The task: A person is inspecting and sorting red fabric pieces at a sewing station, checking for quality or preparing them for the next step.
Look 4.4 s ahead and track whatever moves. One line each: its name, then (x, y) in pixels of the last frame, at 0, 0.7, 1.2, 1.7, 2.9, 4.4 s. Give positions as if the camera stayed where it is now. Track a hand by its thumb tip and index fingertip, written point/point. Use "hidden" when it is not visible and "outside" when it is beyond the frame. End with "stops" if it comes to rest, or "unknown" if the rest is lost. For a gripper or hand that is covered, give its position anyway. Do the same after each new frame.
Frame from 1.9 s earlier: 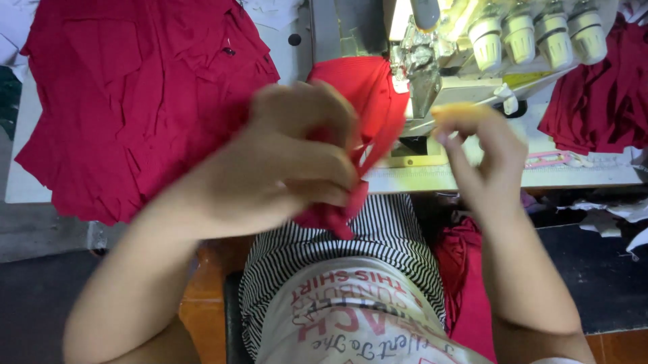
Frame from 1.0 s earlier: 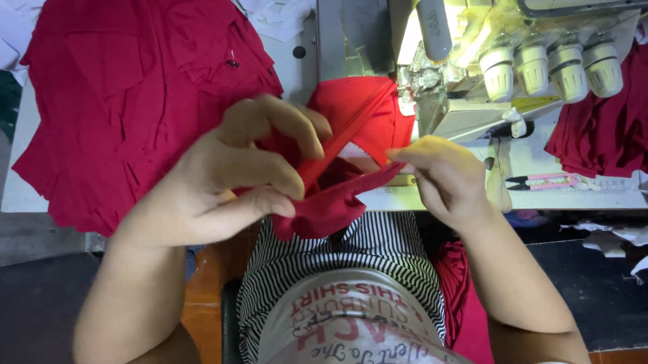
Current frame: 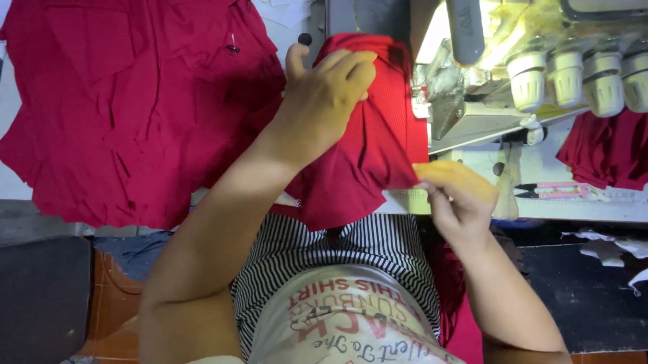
red garment with white print: (354, 136) (359, 123) (370, 131) (370, 141) (362, 137) (318, 139)
left hand: (356, 89)/(365, 81) (366, 188)/(346, 193) (370, 176)/(347, 181) (360, 146)/(367, 146) (359, 144)/(355, 162) (317, 106)/(312, 103)
right hand: (427, 177)/(414, 179) (421, 132)/(402, 139) (422, 160)/(412, 161) (440, 173)/(419, 173) (417, 219)/(415, 222) (429, 129)/(415, 124)

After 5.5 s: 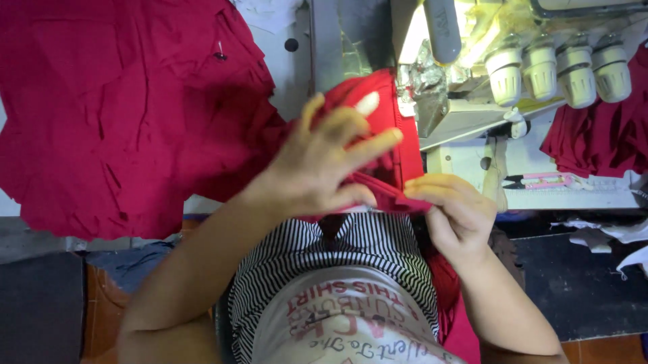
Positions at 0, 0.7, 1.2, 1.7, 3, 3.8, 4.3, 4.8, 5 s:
red garment with white print: (370, 136) (346, 129) (335, 120) (356, 125) (364, 130) (360, 139) (362, 115) (354, 109) (359, 108)
left hand: (375, 198)/(391, 136) (364, 94)/(362, 55) (315, 123)/(315, 116) (353, 167)/(334, 171) (397, 232)/(386, 236) (370, 120)/(374, 78) (357, 129)/(357, 132) (392, 191)/(390, 162) (382, 182)/(374, 127)
right hand: (429, 198)/(409, 194) (428, 168)/(406, 167) (425, 140)/(410, 137) (401, 136)/(394, 131) (427, 201)/(407, 197) (425, 207)/(408, 208) (415, 145)/(411, 149) (422, 169)/(404, 169) (425, 172)/(406, 174)

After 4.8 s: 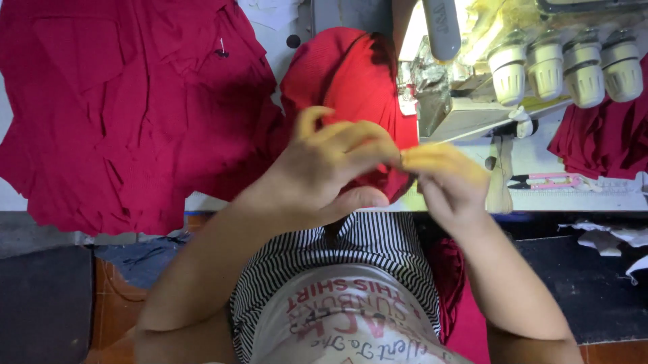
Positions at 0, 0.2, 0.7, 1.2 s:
left hand: (387, 190)/(386, 161) (378, 181)/(371, 124) (355, 174)/(350, 174) (387, 205)/(389, 204)
right hand: (420, 167)/(402, 167) (424, 170)/(405, 171) (420, 149)/(406, 151) (420, 187)/(406, 174)

